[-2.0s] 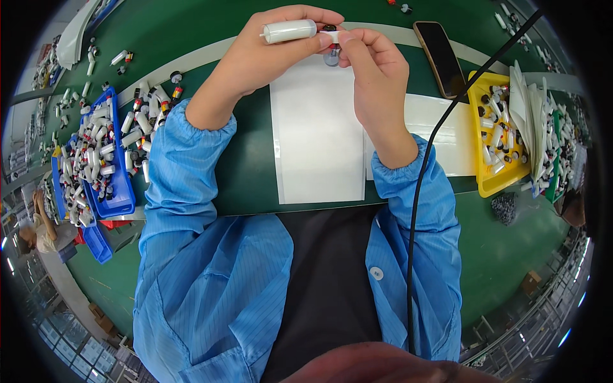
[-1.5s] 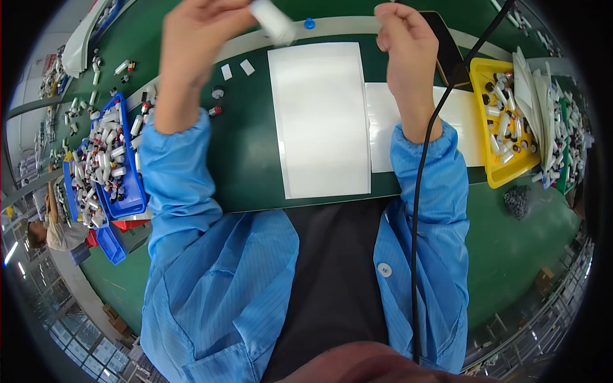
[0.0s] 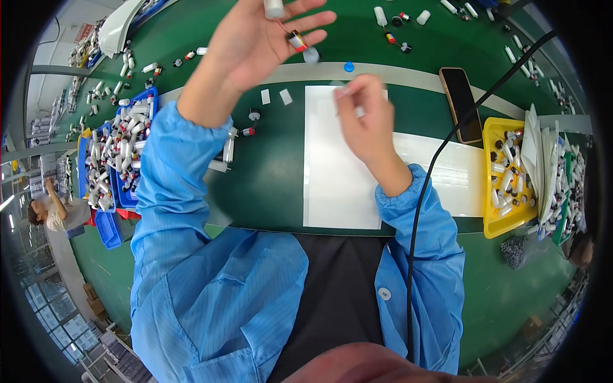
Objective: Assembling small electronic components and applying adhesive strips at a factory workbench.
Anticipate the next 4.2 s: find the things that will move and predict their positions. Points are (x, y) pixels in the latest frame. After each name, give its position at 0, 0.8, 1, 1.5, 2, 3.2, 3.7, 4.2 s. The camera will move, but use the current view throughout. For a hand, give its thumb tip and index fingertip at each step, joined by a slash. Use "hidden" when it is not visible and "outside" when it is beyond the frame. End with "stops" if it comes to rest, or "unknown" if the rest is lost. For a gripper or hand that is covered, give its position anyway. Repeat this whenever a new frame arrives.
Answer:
wired assembly with white cylinder: (292, 34) (337, 61) (336, 59) (333, 61) (333, 69) (328, 71) (331, 73) (320, 68)
white adhesive strip: (359, 112) (373, 52) (373, 53) (375, 53) (380, 62) (354, 73) (356, 74) (346, 63)
left hand: outside (344, 74)/(354, 47) (342, 70)/(352, 43) (342, 71)/(349, 43) (347, 74)/(354, 49) (339, 75)/(352, 57) (349, 77)/(357, 64) (336, 63)/(343, 46)
right hand: (336, 99)/(350, 88) (351, 87)/(374, 64) (353, 85)/(376, 65) (354, 81)/(381, 65) (359, 82)/(385, 69) (363, 77)/(367, 69) (360, 76)/(368, 71) (383, 65)/(375, 55)

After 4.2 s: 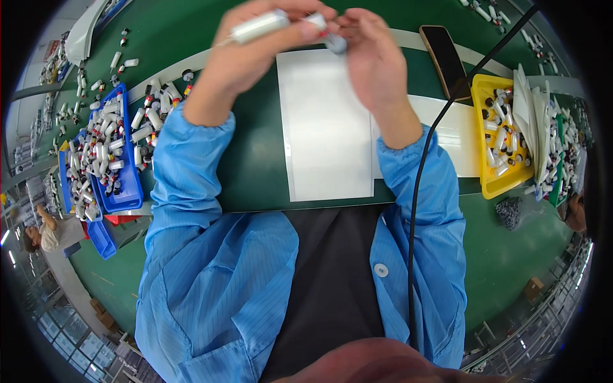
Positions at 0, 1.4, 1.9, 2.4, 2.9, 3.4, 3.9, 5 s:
wired assembly with white cylinder: (285, 21) (135, 63) (135, 63) (135, 63) (135, 63) (135, 63) (135, 63) hidden
wired assembly with white cylinder: hidden (224, 6) (234, 14) (286, 10) (298, 6) (300, 12) (306, 29) (134, 42)
white adhesive strip: hidden hidden hidden (333, 28) (337, 41) (331, 36) (332, 42) hidden
left hand: (306, 21)/(312, 4) outside outside (306, 24)/(319, 9) (315, 32)/(317, 8) (316, 39)/(323, 14) (319, 45)/(330, 24) (156, 39)/(144, 25)
right hand: (359, 22)/(348, 12) (307, 83)/(305, 74) (311, 81)/(318, 63) (322, 50)/(343, 33) (326, 50)/(348, 40) (343, 37)/(344, 34) (342, 38)/(343, 38) (310, 78)/(308, 71)

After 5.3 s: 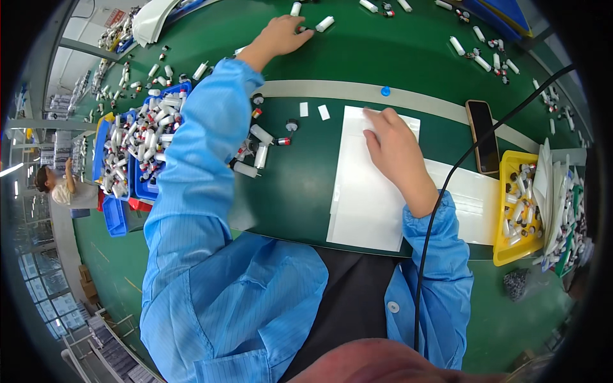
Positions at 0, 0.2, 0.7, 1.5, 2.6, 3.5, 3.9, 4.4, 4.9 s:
wired assembly with white cylinder: (320, 27) (319, 23) (358, 59) (390, 81) (397, 95) (319, 33) (358, 29) stops
wired assembly with white cylinder: hidden hidden hidden hidden hidden (261, 11) (255, 13) (249, 15) (247, 8)
white adhesive strip: hidden hidden (410, 83) (414, 88) (399, 103) hidden hidden hidden hidden
left hand: (310, 33)/(300, 20) (320, 30)/(307, 27) (336, 31)/(370, 44) (389, 93)/(393, 69) (397, 103)/(406, 82) (316, 34)/(313, 21) (249, 27)/(238, 22) (256, 22)/(242, 17) (237, 12)/(233, 12)
right hand: (372, 134)/(372, 124) (370, 132)/(372, 126) (392, 106)/(411, 97) (391, 112)/(419, 98) (405, 107)/(410, 99) (386, 114)/(387, 105) (378, 132)/(377, 125) (377, 135)/(372, 127) (373, 133)/(378, 119)

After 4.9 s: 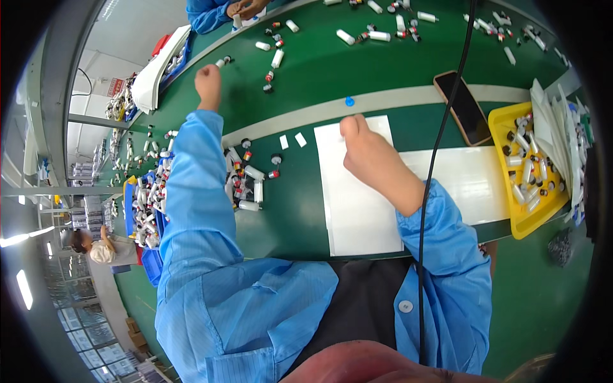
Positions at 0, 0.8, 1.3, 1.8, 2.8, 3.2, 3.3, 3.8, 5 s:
wired assembly with white cylinder: (222, 62) (307, 119) (314, 115) (299, 118) (313, 122) (292, 120) (299, 117) (309, 118) (326, 118)
white adhesive strip: hidden (356, 78) (381, 72) (383, 74) (356, 106) (343, 92) (346, 94) (355, 101) hidden
left hand: (215, 68)/(213, 68) (307, 78)/(335, 79) (354, 101)/(356, 82) (344, 94)/(346, 79) (351, 112)/(356, 98) (339, 95)/(346, 86) (339, 94)/(346, 87) (344, 104)/(352, 90) (358, 118)/(361, 86)
right hand: (350, 144)/(349, 130) (347, 124)/(362, 82) (362, 108)/(381, 74) (371, 106)/(384, 78) (359, 111)/(362, 103) (365, 106)/(370, 91) (362, 112)/(366, 99) (359, 115)/(364, 109) (369, 105)/(372, 112)

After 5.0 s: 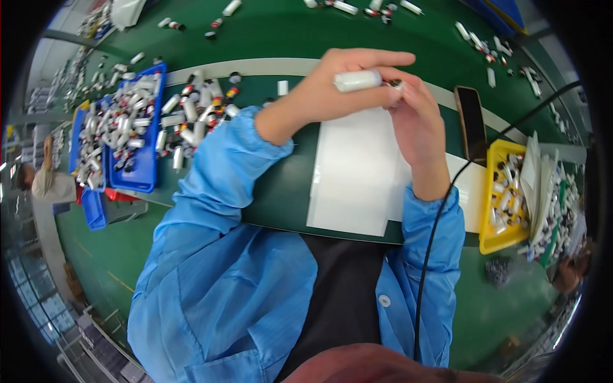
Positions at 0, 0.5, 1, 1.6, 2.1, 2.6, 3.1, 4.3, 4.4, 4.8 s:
wired assembly with white cylinder: (377, 80) (253, 25) (208, 55) stops
wired assembly with white cylinder: (227, 12) (227, 12) outside outside (374, 87) (357, 39) (391, 58) (389, 61) (391, 64) (404, 73)
white adhesive strip: hidden hidden hidden hidden (388, 97) (431, 66) (408, 66) (393, 82) stops
left hand: (395, 92)/(406, 62) (258, 26)/(251, 6) outside outside (350, 88)/(396, 70) (370, 45)/(371, 60) (375, 57)/(377, 36) (377, 73)/(389, 45) (376, 77)/(388, 47) (383, 86)/(402, 58)
right hand: (404, 83)/(403, 90) (364, 115)/(365, 108) (372, 122)/(370, 110) (371, 117)/(369, 101) (382, 99)/(393, 90) (397, 97)/(428, 71) (378, 90)/(412, 75) (401, 90)/(405, 80) (399, 88)/(400, 78) (398, 87)/(400, 80)

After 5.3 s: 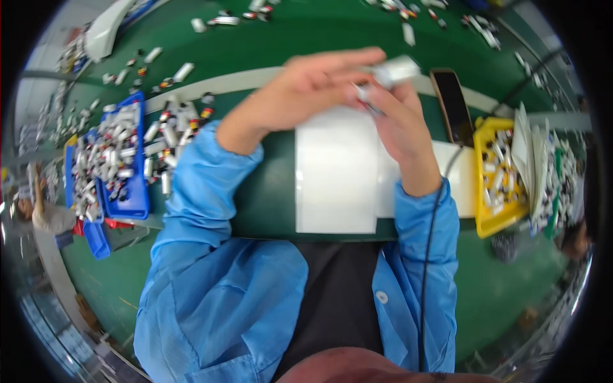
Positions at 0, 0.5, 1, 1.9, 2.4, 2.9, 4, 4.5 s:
wired assembly with white cylinder: (379, 80) (156, 45) (144, 58) hidden hidden hidden hidden hidden
bunch of wired white cylinder assemblies: hidden (210, 24) (217, 17) (215, 18) (184, 144) (191, 135) stops
wired assembly with white cylinder: hidden (238, 7) (238, 7) (238, 7) (238, 7) (245, 27) (365, 61) (351, 56)
left hand: (360, 94)/(380, 55) (167, 47)/(160, 37) (224, 20)/outside (219, 29)/(225, 11) (183, 158)/(195, 121) (246, 30)/(247, 18) (358, 75)/(366, 54) (351, 67)/(359, 44)
right hand: (371, 90)/(375, 70) (346, 115)/(349, 102) (351, 117)/(351, 102) (346, 109)/(346, 100) (355, 117)/(350, 106) (353, 119)/(357, 107) (359, 89)/(391, 71) (357, 87)/(385, 69)

